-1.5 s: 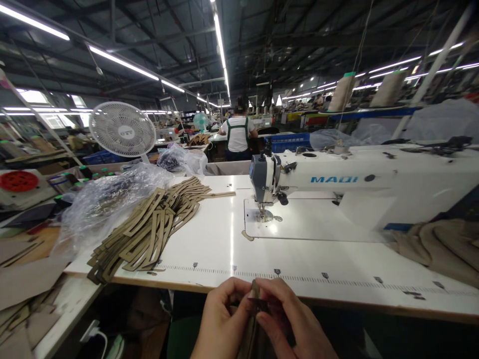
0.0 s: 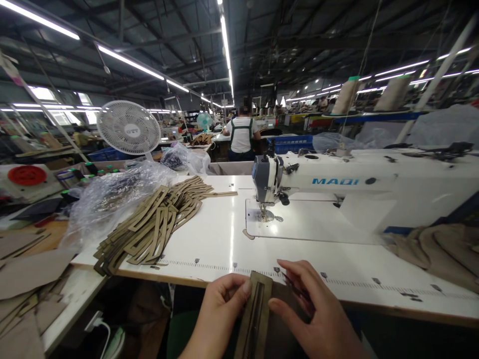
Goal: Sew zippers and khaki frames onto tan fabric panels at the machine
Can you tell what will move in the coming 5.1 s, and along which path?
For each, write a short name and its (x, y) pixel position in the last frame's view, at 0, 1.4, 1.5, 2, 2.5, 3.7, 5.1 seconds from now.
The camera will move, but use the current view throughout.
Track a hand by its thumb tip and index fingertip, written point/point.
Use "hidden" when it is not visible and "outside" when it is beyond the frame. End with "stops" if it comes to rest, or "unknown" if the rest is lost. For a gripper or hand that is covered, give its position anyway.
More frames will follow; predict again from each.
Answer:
tan fabric panel with zipper and khaki frame: (268, 324) (279, 322) (279, 321) (278, 324) (278, 324) (283, 332) (285, 272)
thread snips: (298, 292) hidden hidden hidden (289, 316) (283, 303) (286, 281)
left hand: (255, 283)/(256, 291) (258, 291)/(258, 300) (257, 292)/(258, 299) (262, 297)/(263, 306) (260, 296)/(260, 303) (261, 309)/(269, 280) unknown

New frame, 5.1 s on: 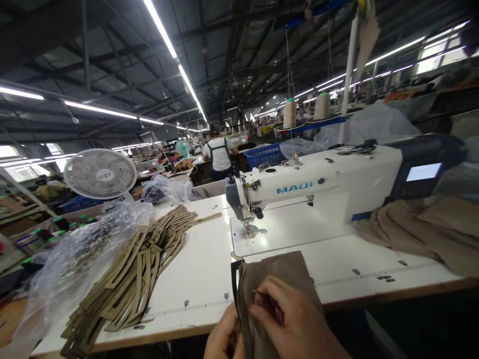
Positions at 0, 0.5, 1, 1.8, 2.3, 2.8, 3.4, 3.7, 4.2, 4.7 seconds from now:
tan fabric panel with zipper and khaki frame: (269, 294) (263, 312) (259, 324) (263, 323) (273, 328) (271, 324) (268, 335) (272, 315) stops
thread snips: (271, 304) (273, 312) (272, 307) (290, 299) (295, 304) (303, 318) (272, 279) (271, 305) (280, 303) (273, 305)
right hand: (260, 303)/(261, 311) (256, 316)/(260, 321) (254, 319)/(264, 320) (267, 310)/(285, 318) (276, 317)/(297, 322) (279, 323)/(291, 331) (266, 299)/(262, 281) (252, 316)/(261, 318) (264, 302)/(275, 314) (258, 308)/(269, 319)

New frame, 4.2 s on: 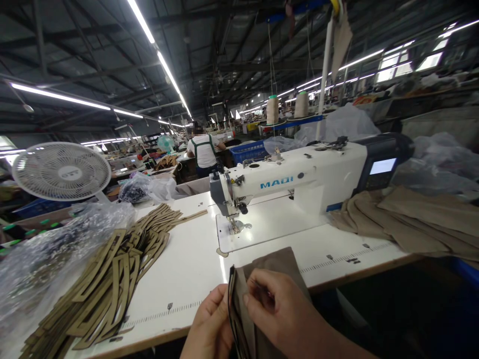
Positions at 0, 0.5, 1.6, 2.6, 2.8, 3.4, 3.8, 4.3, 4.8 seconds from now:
tan fabric panel with zipper and khaki frame: (254, 309) (257, 311) (249, 319) (251, 343) (242, 353) (248, 348) (252, 326) (266, 321) (274, 282)
thread snips: (263, 296) (256, 299) (254, 301) (261, 289) (254, 290) (260, 293) (268, 301) (269, 288) (259, 244)
left hand: (237, 299)/(238, 290) (237, 294)/(242, 289) (233, 305)/(234, 312) (234, 308)/(239, 319) (237, 312)/(247, 323) (231, 306)/(238, 319) (234, 297)/(231, 310) (239, 284)/(242, 289) (243, 254)/(244, 255)
right hand: (248, 297)/(259, 308) (243, 304)/(253, 314) (237, 308)/(251, 317) (239, 312)/(251, 311) (239, 314)/(249, 314) (235, 316)/(247, 311) (243, 304)/(249, 315) (253, 285)/(255, 293) (252, 248)/(248, 242)

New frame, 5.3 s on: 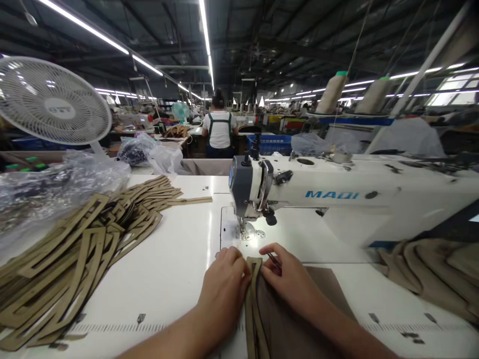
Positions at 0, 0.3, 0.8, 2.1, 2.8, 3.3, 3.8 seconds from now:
tan fabric panel with zipper and khaki frame: (286, 317) (295, 328) (305, 345) (279, 267) (277, 250) stops
thread snips: (274, 261) (275, 261) (277, 282) (264, 268) hidden hidden hidden
left hand: (242, 275)/(248, 278) (252, 291)/(264, 279) (254, 311)/(262, 287) (251, 269)/(253, 247) (251, 257)/(247, 241) (251, 249)/(248, 239) (251, 251)/(247, 240)
right hand: (264, 269)/(261, 257) (264, 267)/(262, 257) (254, 282)/(265, 278) (271, 269)/(247, 247) (267, 257)/(246, 240) (272, 254)/(248, 238) (273, 253)/(248, 238)

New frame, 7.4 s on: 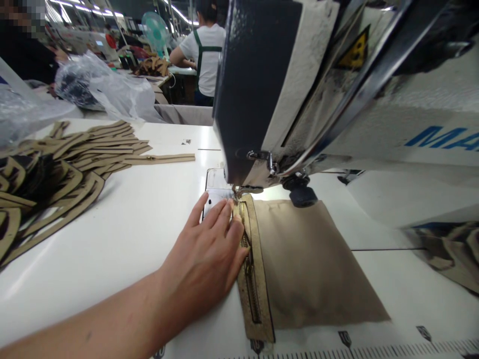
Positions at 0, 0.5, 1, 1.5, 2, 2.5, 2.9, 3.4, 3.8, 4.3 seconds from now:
tan fabric panel with zipper and khaki frame: (303, 264) (299, 263) (295, 257) (299, 258) (291, 255) (290, 257) (292, 254) (298, 255) (303, 258) (310, 268)
thread snips: hidden hidden hidden (262, 270) (261, 266) (260, 267) (260, 265) outside outside outside
left hand: (247, 244)/(240, 227) (246, 247)/(240, 227) (246, 244)/(245, 220) (247, 243)/(244, 216) (246, 242)/(243, 218) (244, 243)/(244, 219) (244, 242)/(243, 218) (237, 264)/(245, 242) (238, 319)/(258, 285) (236, 308)/(252, 294)

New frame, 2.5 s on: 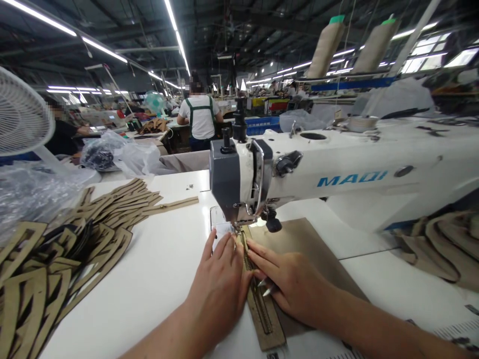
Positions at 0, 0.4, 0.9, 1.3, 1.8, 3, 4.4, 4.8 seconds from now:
tan fabric panel with zipper and khaki frame: (288, 274) (289, 272) (292, 271) (294, 272) (299, 279) (296, 274) (291, 278) (291, 270)
thread snips: (266, 288) (266, 286) outside outside outside hidden hidden hidden
left hand: (250, 268)/(247, 248) (250, 267)/(247, 247) (247, 287)/(252, 268) (255, 336)/(266, 303) (251, 324)/(263, 312) (257, 304)/(255, 270) (256, 302)/(256, 273) (256, 308)/(255, 268)
right hand: (265, 273)/(244, 252) (264, 271)/(244, 248) (283, 347)/(261, 305) (298, 333)/(265, 318) (286, 347)/(261, 332) (279, 233)/(293, 228) (257, 246)/(258, 252) (270, 267)/(244, 252)

